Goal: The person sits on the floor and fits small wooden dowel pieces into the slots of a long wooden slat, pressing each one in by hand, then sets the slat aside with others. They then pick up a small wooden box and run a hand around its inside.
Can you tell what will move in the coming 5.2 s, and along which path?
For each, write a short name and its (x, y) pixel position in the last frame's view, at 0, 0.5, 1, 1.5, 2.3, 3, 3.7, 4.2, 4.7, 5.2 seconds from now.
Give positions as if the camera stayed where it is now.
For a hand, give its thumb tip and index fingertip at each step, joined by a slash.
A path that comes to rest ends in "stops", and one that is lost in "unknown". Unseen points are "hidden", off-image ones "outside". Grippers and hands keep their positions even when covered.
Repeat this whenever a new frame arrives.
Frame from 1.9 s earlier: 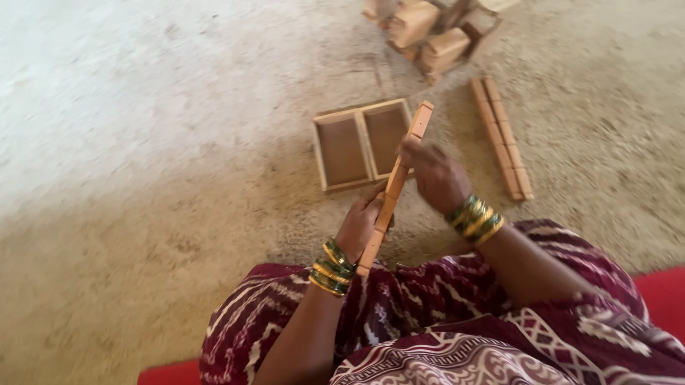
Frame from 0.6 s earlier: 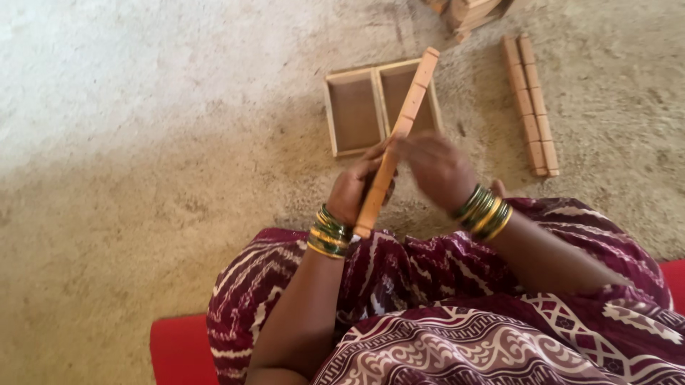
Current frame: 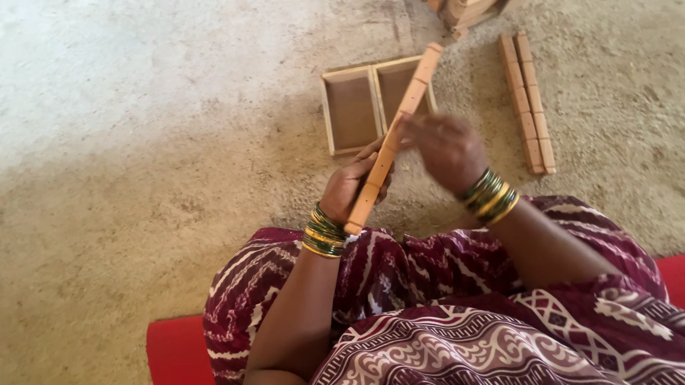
long notched wooden slat: (395, 139) (384, 137) (399, 148) (384, 137) (393, 148) (398, 152) (388, 152) (387, 146) (393, 145) (416, 165)
left hand: (370, 154)/(388, 138) (359, 149)/(380, 135) (373, 157)/(395, 144) (358, 148)/(379, 136) (372, 156)/(387, 144) (399, 186)/(396, 142) (372, 156)/(387, 139) (344, 133)/(387, 130) (343, 135)/(391, 133) (413, 190)/(416, 154)
right hand: (415, 124)/(401, 126) (372, 226)/(354, 221) (461, 91)/(448, 89) (374, 207)/(356, 200) (425, 116)/(414, 117) (442, 109)/(424, 107) (398, 161)/(384, 155) (390, 173)/(377, 172) (402, 176)/(381, 173) (486, 85)/(478, 80)

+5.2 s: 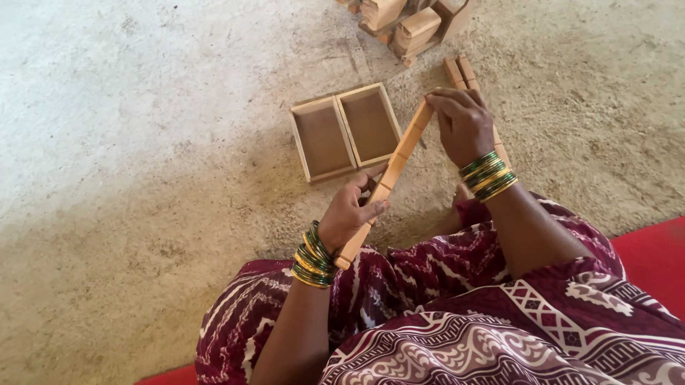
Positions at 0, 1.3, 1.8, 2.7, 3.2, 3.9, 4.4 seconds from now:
long notched wooden slat: (387, 181) (397, 187) (399, 174) (373, 162) (377, 167) (389, 170) (368, 148)
left hand: (388, 205)/(386, 171) (391, 194)/(383, 167) (378, 206)/(385, 186) (367, 198)/(364, 169) (364, 198)/(367, 173) (365, 199)/(372, 174) (313, 161)/(355, 161)
right hand: (438, 104)/(431, 100) (445, 110)/(439, 103) (455, 92)/(449, 86) (388, 156)/(374, 155) (395, 143)/(385, 146) (438, 100)/(434, 97) (340, 245)/(325, 238)

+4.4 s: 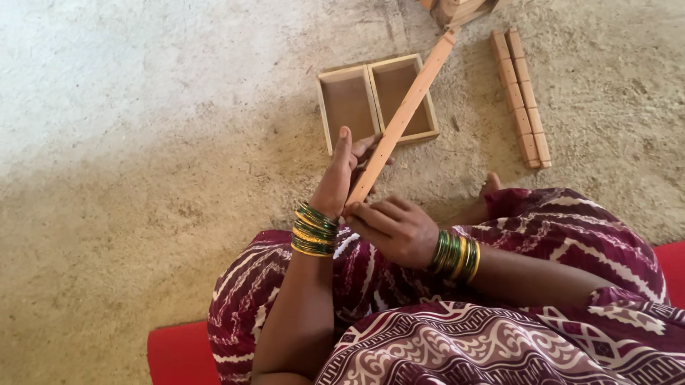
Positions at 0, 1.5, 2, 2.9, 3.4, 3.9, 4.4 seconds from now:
long notched wooden slat: (399, 122) (404, 124) (411, 125) (441, 141) (430, 132) (382, 142) (384, 148)
left hand: (340, 131)/(382, 135) (385, 176)/(377, 122) (378, 178)/(374, 122) (397, 185)/(397, 140) (382, 162)/(401, 155) (358, 144)/(378, 149) (371, 159)/(387, 147)
right hand: (360, 223)/(346, 214) (416, 137)/(403, 133) (449, 95)/(436, 98) (515, 61)/(516, 58) (496, 61)/(499, 67) (394, 154)/(388, 149) (415, 131)/(412, 135)

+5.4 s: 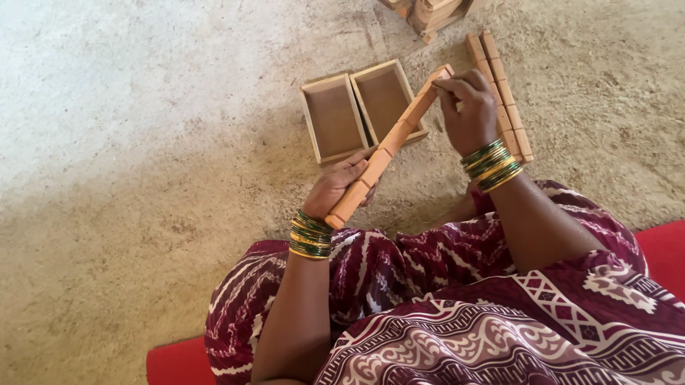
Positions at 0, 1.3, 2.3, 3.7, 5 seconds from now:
long notched wooden slat: (391, 145) (372, 140) (382, 143) (390, 188) (382, 177)
left hand: (362, 160)/(381, 149) (346, 157)/(365, 146) (354, 162)/(374, 153) (384, 221)/(387, 190) (376, 225)/(372, 177)
right hand: (442, 89)/(439, 87) (364, 172)/(355, 178) (390, 131)/(380, 135) (397, 185)/(389, 180) (400, 147)/(395, 146)

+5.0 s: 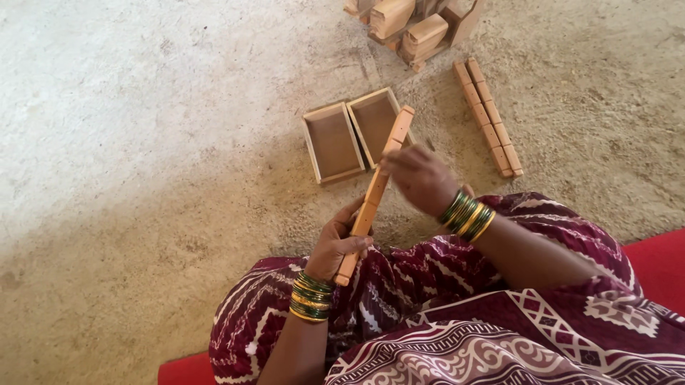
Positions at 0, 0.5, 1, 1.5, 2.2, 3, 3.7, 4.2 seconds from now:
long notched wooden slat: (375, 195) (384, 195) (387, 188) (384, 182) (371, 161) (380, 163) (380, 169) (394, 174)
left hand: (369, 239)/(366, 195) (375, 248)/(370, 199) (373, 243)/(370, 197) (379, 243)/(364, 194) (356, 228)/(348, 190) (353, 225)/(353, 191) (357, 226)/(353, 191) (357, 229)/(344, 205)
right hand: (390, 166)/(386, 166) (417, 130)/(413, 128) (431, 119)/(424, 113) (417, 128)/(412, 127) (394, 152)/(385, 150) (393, 147)/(386, 146) (386, 163)/(380, 159) (450, 102)/(447, 102)

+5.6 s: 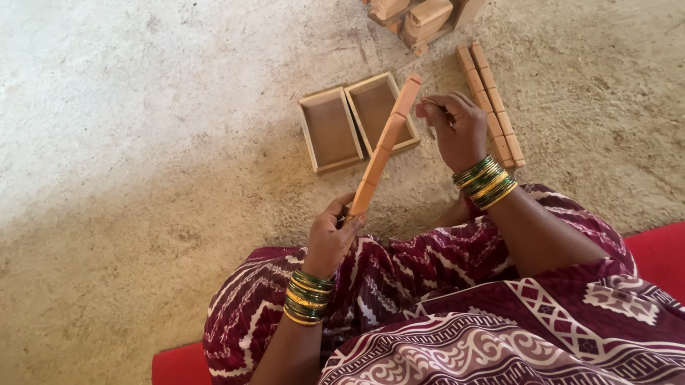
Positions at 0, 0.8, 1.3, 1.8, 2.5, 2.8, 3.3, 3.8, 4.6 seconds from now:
long notched wooden slat: (382, 153) (387, 157) (387, 159) (378, 154) (380, 145) (380, 146) (368, 144) (381, 140) (359, 129)
left hand: (363, 217)/(359, 196) (369, 220)/(359, 195) (367, 224)/(358, 198) (365, 219)/(353, 195) (368, 206)/(352, 180) (363, 209)/(351, 182) (354, 205)/(339, 181) (368, 210)/(356, 184) (326, 159)/(355, 153)
right hand: (430, 107)/(425, 102) (410, 121)/(411, 116) (410, 123)/(410, 117) (378, 167)/(376, 161) (393, 143)/(390, 138) (389, 145)/(390, 144) (373, 175)/(370, 176) (424, 102)/(415, 96) (372, 177)/(372, 171)

